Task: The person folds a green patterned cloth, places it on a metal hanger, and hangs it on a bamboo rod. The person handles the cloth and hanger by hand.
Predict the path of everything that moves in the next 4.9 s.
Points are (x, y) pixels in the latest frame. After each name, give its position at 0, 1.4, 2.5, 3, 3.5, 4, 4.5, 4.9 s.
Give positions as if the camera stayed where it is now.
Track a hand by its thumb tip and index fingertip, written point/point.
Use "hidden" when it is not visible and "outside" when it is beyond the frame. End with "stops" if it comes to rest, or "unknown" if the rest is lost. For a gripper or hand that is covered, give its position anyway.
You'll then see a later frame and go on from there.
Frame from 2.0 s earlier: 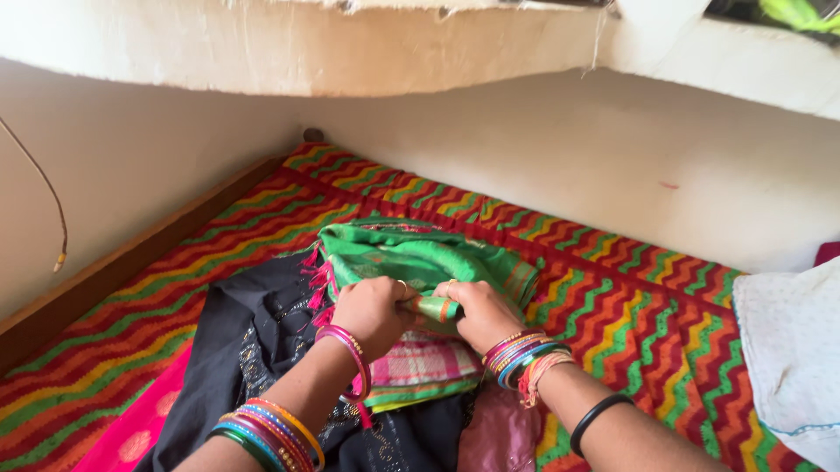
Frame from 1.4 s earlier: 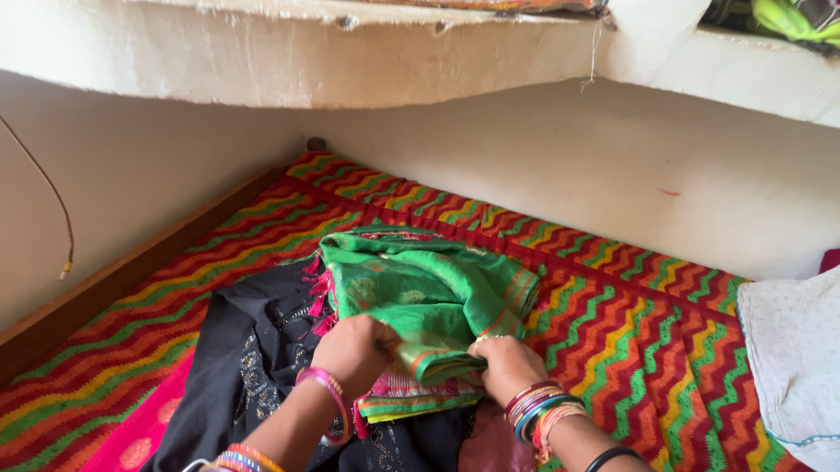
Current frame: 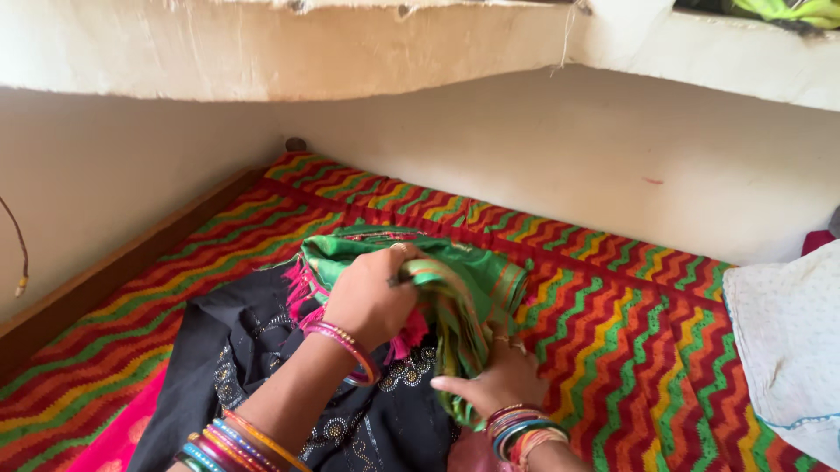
green patterned cloth with pink tassels: (433, 291) (410, 245) outside outside (588, 249) (574, 326) outside outside
left hand: (409, 281)/(421, 257) (297, 207)/(303, 194) unknown
right hand: (438, 388)/(492, 330) (542, 242)/(537, 251) unknown

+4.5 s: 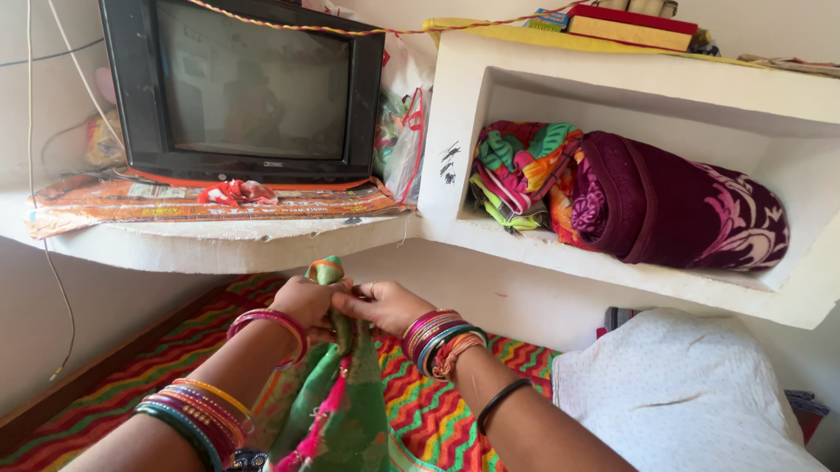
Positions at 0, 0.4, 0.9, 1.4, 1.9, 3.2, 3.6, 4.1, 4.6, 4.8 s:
green patterned cloth with pink tassels: (339, 393) (346, 394) (356, 396) (347, 428) (362, 450) (308, 445) (300, 435) (302, 448) outside outside
left hand: (346, 281)/(346, 293) (360, 303)/(350, 315) (363, 307)/(363, 304) (361, 336)/(352, 333) (355, 360)/(337, 359) (323, 347)/(307, 345) (315, 360)/(308, 355) (258, 390)/(259, 393) (239, 426)/(244, 427) (234, 447)/(237, 448)
right hand: (338, 301)/(338, 307) (361, 309)/(357, 309) (366, 289)/(369, 297) (350, 301)/(358, 311) (317, 327)/(333, 351) (318, 369)/(327, 360) (326, 377)/(337, 374) (307, 383)/(309, 379) (306, 392)/(308, 389) (303, 397)/(304, 393)

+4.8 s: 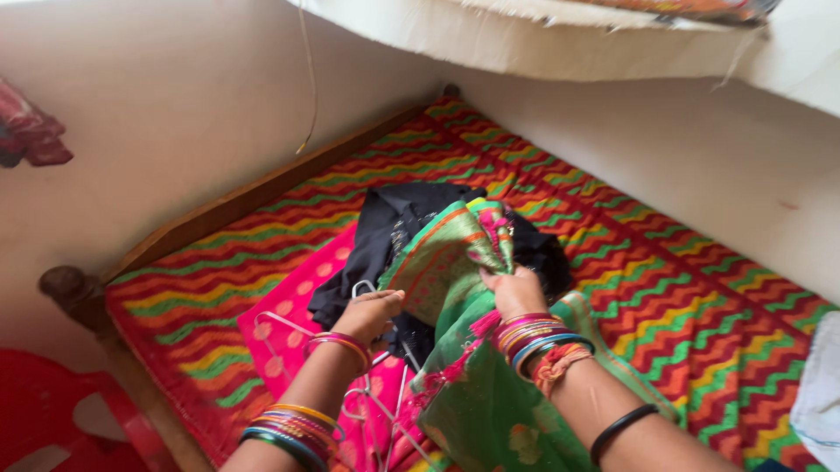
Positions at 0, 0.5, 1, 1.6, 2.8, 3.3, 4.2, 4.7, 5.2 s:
green patterned cloth with pink tassels: (479, 367) (483, 377) (477, 382) (471, 376) (470, 376) (469, 372) (448, 314) (491, 298) (560, 291)
thin metal wire hanger: (295, 344) (295, 344) (295, 344) (295, 344) (315, 350) (315, 326) (356, 294) (453, 254) (513, 284)
left hand: (402, 292)/(401, 293) (389, 323)/(387, 323) (385, 343)/(384, 352) (383, 355)/(376, 357) (343, 370)/(309, 374) (328, 340)/(326, 340) (351, 297)/(356, 263) (431, 273)/(446, 235) (463, 268)/(479, 259)
right hand: (480, 269)/(480, 264) (463, 274)/(460, 265) (457, 276)/(453, 264) (453, 274)/(450, 259) (447, 279)/(445, 265) (449, 284)/(447, 272) (459, 258)/(453, 249) (517, 277)/(503, 262) (618, 278)/(586, 279)

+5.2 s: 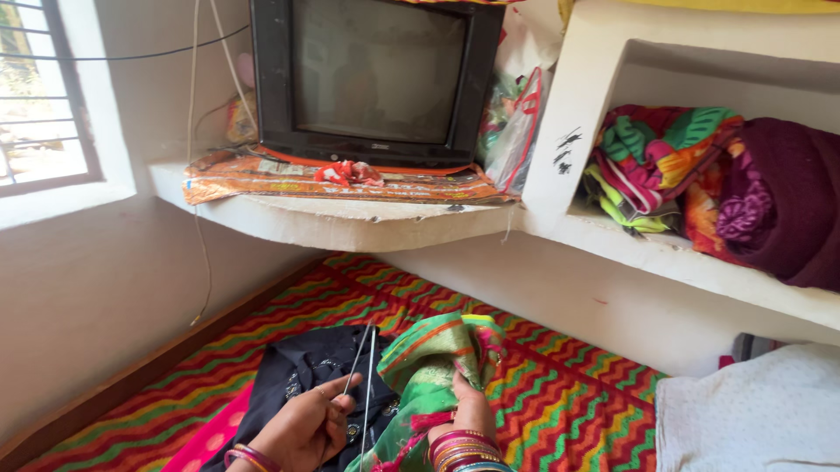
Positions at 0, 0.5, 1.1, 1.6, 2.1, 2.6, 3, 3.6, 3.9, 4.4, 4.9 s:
green patterned cloth with pink tassels: (423, 391) (408, 390) (388, 396) (386, 391) (403, 402) (397, 392) (371, 371) (357, 393) (348, 395) (401, 417) (369, 438)
thin metal wire hanger: (357, 400) (381, 390) (362, 382) (343, 382) (324, 374) (304, 396) (303, 416) (303, 384) (305, 387) (354, 390) (343, 391)
left hand: (345, 389)/(359, 378) (392, 420)/(401, 407) (380, 409)/(384, 393) (317, 418)/(315, 422) (303, 340)/(318, 332) (283, 359)/(289, 345) (293, 360)/(305, 351) (315, 321)/(330, 317) (323, 325)/(340, 320) (376, 341)/(390, 338) (360, 332)/(376, 333)
right hand: (457, 372)/(442, 376) (424, 364)/(423, 371) (391, 359)/(405, 359) (381, 343)/(393, 335) (419, 352)/(440, 360) (419, 326)/(422, 322) (382, 346)/(374, 330) (353, 391)/(352, 366) (321, 419)/(325, 389) outside/(284, 429) (422, 395)/(435, 355)

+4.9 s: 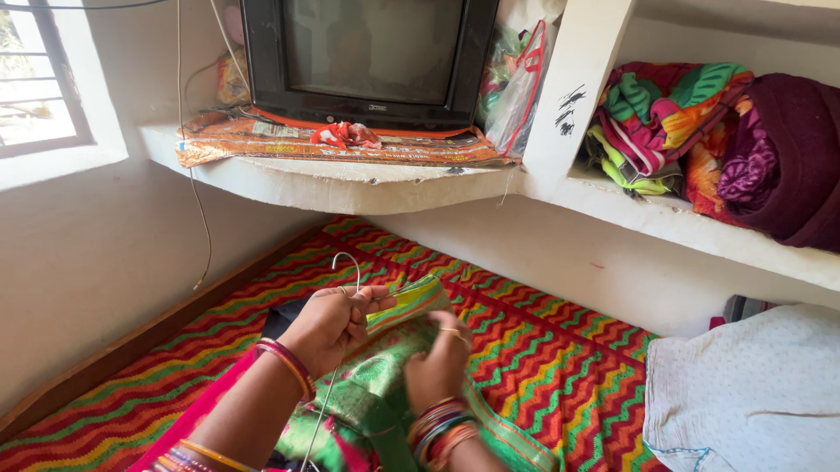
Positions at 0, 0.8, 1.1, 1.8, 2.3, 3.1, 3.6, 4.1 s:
green patterned cloth with pink tassels: (374, 393) (390, 405) (383, 400) (377, 405) (368, 402) (345, 378) (401, 403) (379, 390)
thin metal wire hanger: (348, 347) (337, 368) (335, 366) (358, 371) (336, 380) (393, 368) (382, 370) (366, 353)
left hand: (364, 291)/(380, 293) (366, 332)/(376, 333) (362, 331)/(370, 331) (379, 323)/(383, 321) (354, 349)/(347, 353) (395, 368)/(408, 359) (396, 348)/(407, 356) (371, 303)/(373, 303)
right hand: (425, 354)/(438, 316) (422, 360)/(429, 338) (396, 330)/(399, 312) (381, 343)/(379, 332) (378, 340)/(378, 332) (386, 351)/(377, 349) (412, 345)/(424, 342) (384, 391)/(389, 370)

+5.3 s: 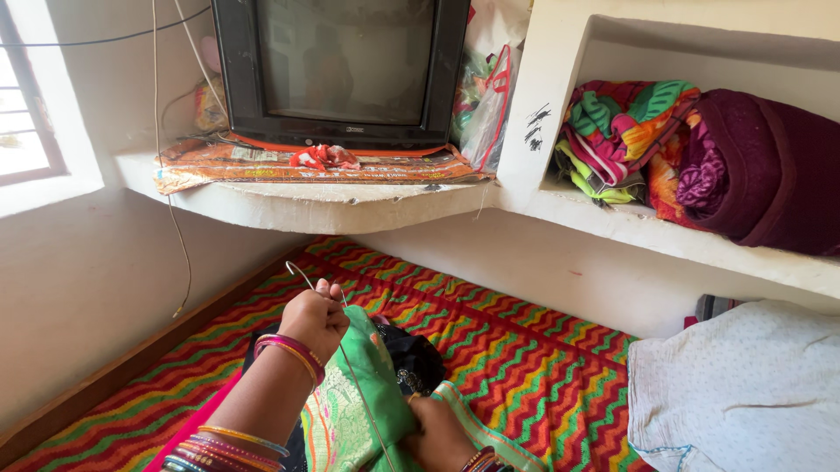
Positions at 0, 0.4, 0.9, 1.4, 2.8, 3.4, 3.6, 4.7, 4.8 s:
green patterned cloth with pink tassels: (354, 400) (352, 401) (340, 406) (360, 418) (395, 303) (411, 275) (416, 277) (391, 298) (394, 297)
thin metal wire hanger: (344, 357) (343, 367) (329, 370) (354, 337) (434, 199) (468, 250) (482, 228) (436, 215) (437, 214)
left hand: (329, 289)/(327, 285) (329, 302)/(330, 301) (312, 304)/(313, 302) (339, 286)/(345, 288) (368, 298)/(386, 302) (389, 178)/(398, 182) (372, 181)/(381, 186) (462, 344)/(426, 291) (448, 330)/(427, 283)
right hand: (401, 436)/(391, 403) (382, 409)/(367, 373) (386, 466)/(353, 448) (387, 383)/(370, 385) (454, 207)/(441, 217) (491, 257)/(480, 258) (509, 250)/(499, 250) (467, 225)/(456, 232) (465, 225)/(453, 232)

